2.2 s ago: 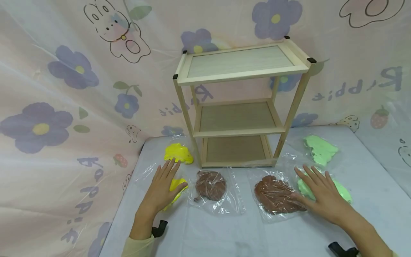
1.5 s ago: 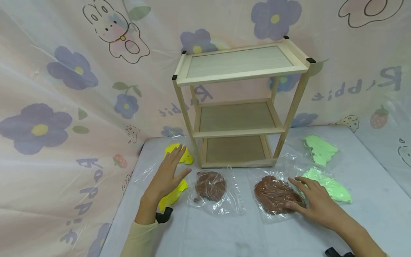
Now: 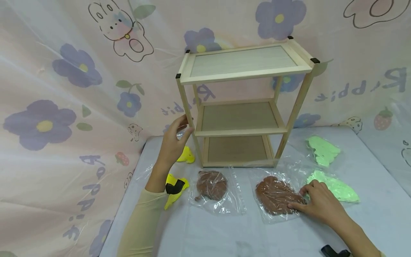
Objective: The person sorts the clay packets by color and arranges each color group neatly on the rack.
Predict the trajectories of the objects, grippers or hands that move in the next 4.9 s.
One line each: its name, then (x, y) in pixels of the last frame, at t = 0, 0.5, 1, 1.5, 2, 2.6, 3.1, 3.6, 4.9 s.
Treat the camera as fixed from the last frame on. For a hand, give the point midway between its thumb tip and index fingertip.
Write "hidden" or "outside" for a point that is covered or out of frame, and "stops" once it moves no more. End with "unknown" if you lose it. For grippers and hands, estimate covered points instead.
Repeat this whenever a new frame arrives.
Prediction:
large brown clay packet: (278, 195) (276, 195) (274, 195) (273, 197) (271, 193) (268, 183) (266, 176) (267, 166) (258, 70)
right hand: (299, 204) (296, 202) (295, 195) (293, 196) (292, 192) (293, 183) (297, 179) (305, 166) (301, 73)

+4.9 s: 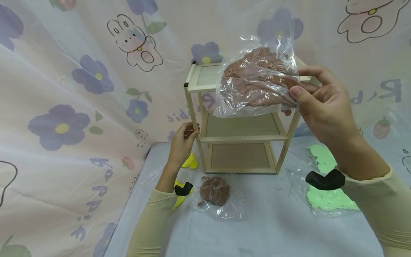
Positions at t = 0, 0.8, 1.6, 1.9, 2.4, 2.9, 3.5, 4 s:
large brown clay packet: (259, 79) (235, 58) (219, 61) (219, 63) (223, 69) (222, 73) stops
right hand: (298, 81) (261, 50) (238, 55) (240, 61) (244, 68) (245, 70) (262, 71) (250, 138)

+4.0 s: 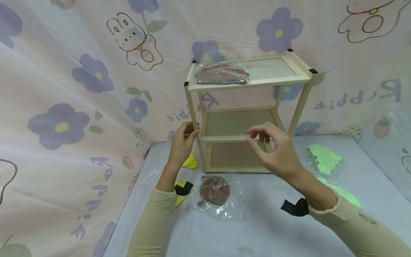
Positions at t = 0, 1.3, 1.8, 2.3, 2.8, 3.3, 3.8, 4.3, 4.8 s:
small brown clay packet: (215, 191) (215, 191) (214, 191) (216, 196) (223, 199) (224, 199) (224, 198) (224, 200) (225, 202)
right hand: (250, 138) (219, 198) (219, 201) (227, 202) (236, 197) (237, 201) (238, 214) (240, 212) (244, 211)

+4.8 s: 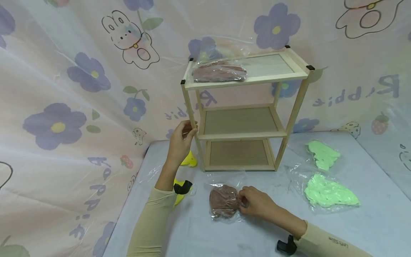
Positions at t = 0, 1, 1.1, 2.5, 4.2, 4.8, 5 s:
small brown clay packet: (224, 201) (230, 193) (230, 192) (250, 160) hidden (268, 44) (268, 54)
right hand: (243, 209) (247, 194) (247, 193) (279, 161) unknown

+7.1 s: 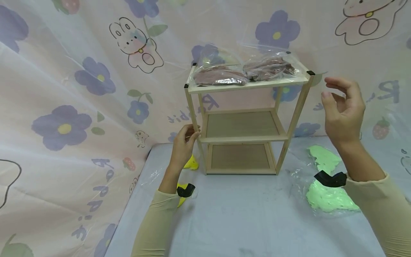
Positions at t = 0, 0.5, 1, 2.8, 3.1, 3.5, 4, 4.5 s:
large green clay packet: (330, 197) (330, 197) (330, 197) (328, 196) (326, 195) (322, 195) (318, 192) (321, 192)
right hand: (330, 84) (332, 118) (327, 150) (350, 200) unknown

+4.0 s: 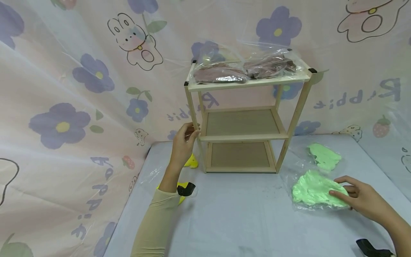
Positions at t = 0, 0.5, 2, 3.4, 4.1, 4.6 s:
large green clay packet: (318, 191) (322, 191) (291, 179) (264, 150) (244, 130) (232, 123)
right hand: (334, 188) (338, 189) (313, 181) (280, 153) (257, 133) (243, 123)

